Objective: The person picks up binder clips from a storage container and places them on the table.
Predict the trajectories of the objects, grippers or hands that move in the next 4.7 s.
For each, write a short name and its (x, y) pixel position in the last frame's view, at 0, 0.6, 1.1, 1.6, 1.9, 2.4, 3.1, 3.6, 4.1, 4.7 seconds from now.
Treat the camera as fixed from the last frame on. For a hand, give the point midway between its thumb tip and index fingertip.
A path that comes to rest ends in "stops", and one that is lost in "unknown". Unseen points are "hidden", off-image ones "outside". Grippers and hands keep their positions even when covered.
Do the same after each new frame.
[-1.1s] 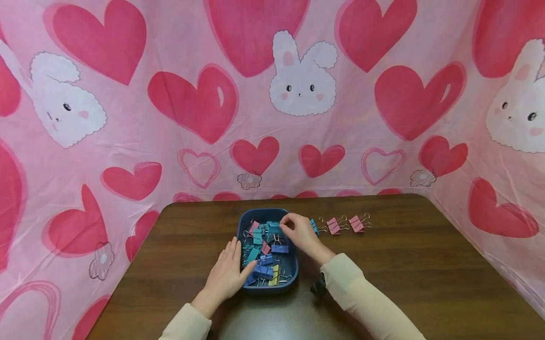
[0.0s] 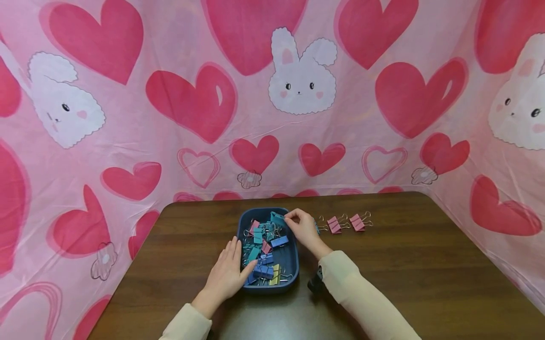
teal binder clip: (278, 219) (277, 216) (278, 220) (282, 223) (282, 224) (280, 220) (284, 213) (301, 204) (326, 194) (366, 196)
right hand: (285, 220) (287, 220) (287, 218) (290, 217) (291, 220) (291, 219) (298, 209) (313, 197) (342, 186) (383, 192)

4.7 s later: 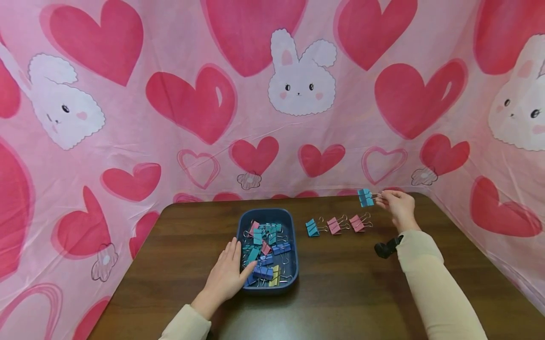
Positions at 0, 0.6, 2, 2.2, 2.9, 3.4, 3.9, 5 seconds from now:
teal binder clip: (365, 197) (380, 214) (380, 223) stops
right hand: (383, 193) (400, 211) (403, 209) (401, 196) (345, 174) (293, 201) (269, 224) (264, 242)

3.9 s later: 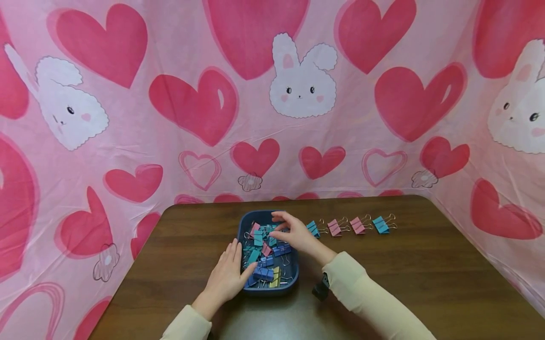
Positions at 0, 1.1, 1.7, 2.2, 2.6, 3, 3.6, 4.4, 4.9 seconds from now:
pink binder clip: (267, 250) (266, 250) (269, 245) (271, 234) (279, 224) (290, 222) (309, 229) (316, 245) (316, 248)
right hand: (270, 225) (265, 243) (267, 239) (273, 227) (286, 217) (299, 216) (320, 223) (327, 238) (327, 241)

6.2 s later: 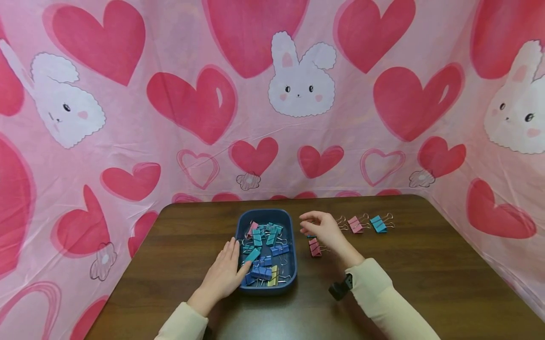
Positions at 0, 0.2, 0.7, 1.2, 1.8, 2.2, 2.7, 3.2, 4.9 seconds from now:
teal binder clip: (252, 255) (252, 255) (252, 255) (252, 255) (250, 258) (255, 251) (270, 237) (289, 229) (338, 246)
right hand: (301, 223) (287, 225) (255, 239) (243, 253) (247, 255) (255, 246) (274, 228) (299, 220) (353, 240)

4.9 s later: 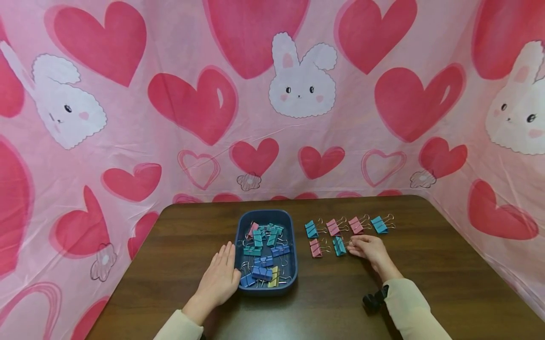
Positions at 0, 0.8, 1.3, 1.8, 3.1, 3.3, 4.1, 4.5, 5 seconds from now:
blue binder clip: (266, 261) (266, 261) (266, 261) (266, 261) (266, 261) (266, 261) (261, 263) (262, 259) (262, 249)
right hand: (354, 241) (355, 244) (363, 230) (348, 209) (266, 247) (263, 253) (257, 264) (261, 257) (264, 250)

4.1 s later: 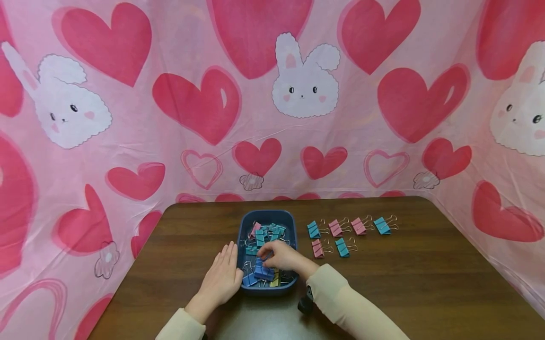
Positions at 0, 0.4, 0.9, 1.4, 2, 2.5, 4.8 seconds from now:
blue binder clip: (263, 263) (264, 258) (264, 249) (265, 242) (272, 233) (286, 227) (364, 243)
right hand: (259, 263) (263, 257) (266, 250) (269, 246) (277, 235) (292, 222) (379, 238)

